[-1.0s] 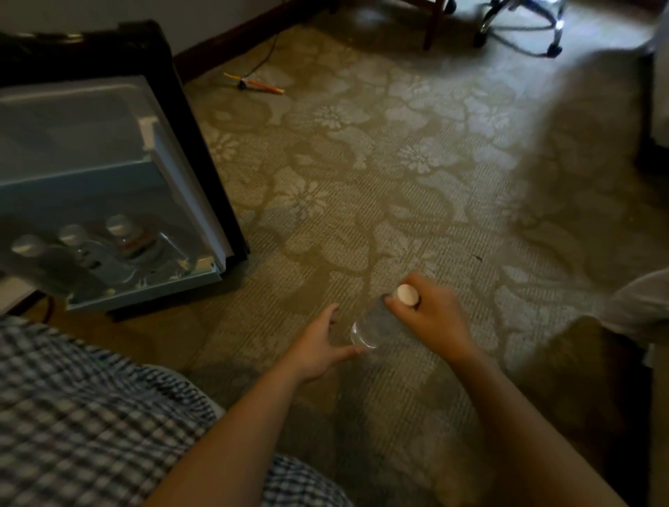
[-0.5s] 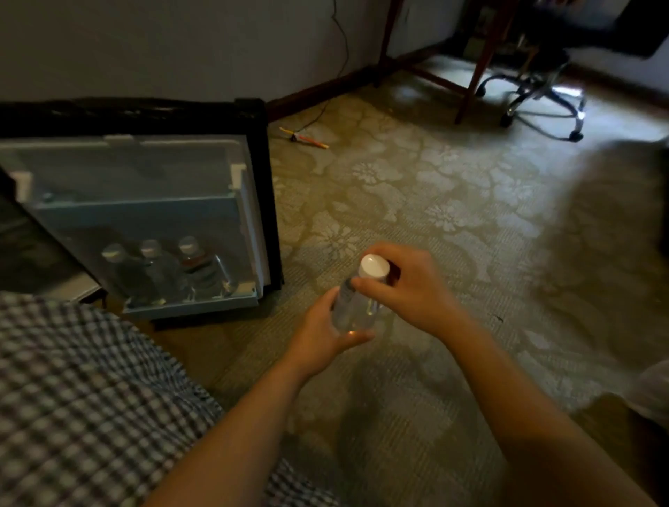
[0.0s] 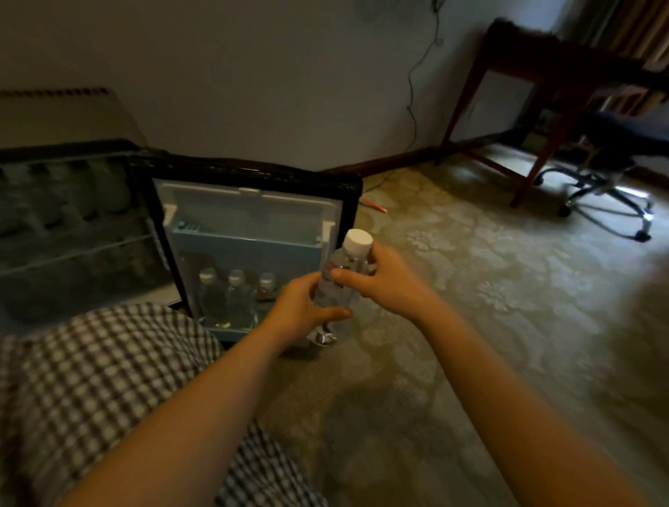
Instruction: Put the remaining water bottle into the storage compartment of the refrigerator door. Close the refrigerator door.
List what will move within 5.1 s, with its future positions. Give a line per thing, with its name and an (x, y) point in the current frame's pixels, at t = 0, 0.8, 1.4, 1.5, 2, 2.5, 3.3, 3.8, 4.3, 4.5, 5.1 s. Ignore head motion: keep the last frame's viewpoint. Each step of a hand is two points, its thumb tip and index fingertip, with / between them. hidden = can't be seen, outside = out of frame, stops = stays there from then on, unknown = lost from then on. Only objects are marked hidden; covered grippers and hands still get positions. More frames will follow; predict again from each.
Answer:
clear water bottle with white cap: (340, 284) (309, 299) (299, 310) (300, 313) (298, 311) (298, 310) (298, 310) (298, 310) (298, 310) hidden hidden
black mini refrigerator door: (251, 249) (251, 249) (251, 249) (251, 249) (251, 249) (251, 249) (251, 249) (273, 239) (278, 238) (274, 249) (197, 318)
left hand: (350, 311)/(343, 278) (283, 297)/(284, 301) (278, 301)/(285, 306) (278, 302)/(286, 308) (272, 302)/(282, 308) (262, 268)/(270, 282) (113, 151)/(127, 166) (200, 159)/(190, 138) (216, 161)/(205, 157) (211, 161)/(203, 155) (90, 185)/(92, 174)
right hand: (330, 269)/(335, 249) (290, 289)/(297, 275) (281, 296)/(289, 284) (282, 299)/(289, 288) (284, 293)/(296, 283) (286, 254)/(287, 254) (191, 133)/(197, 142) (217, 153)/(236, 177) (218, 158)/(228, 179) (216, 168)/(226, 188) (154, 196)/(160, 216)

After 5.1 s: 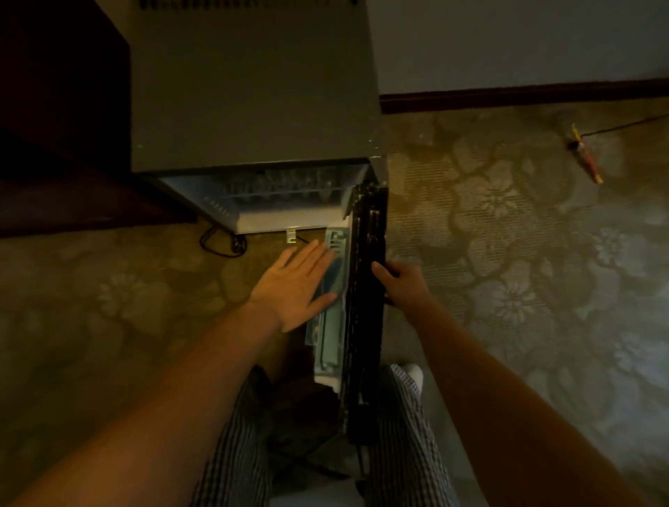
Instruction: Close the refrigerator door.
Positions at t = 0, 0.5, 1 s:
black mini refrigerator door: (358, 308) (313, 241) (291, 215)
left hand: (338, 290)/(333, 242) (248, 275)/(233, 246) (211, 217)/(184, 157)
right hand: (372, 264)/(368, 269) (304, 233)/(304, 240) (285, 195)/(290, 208)

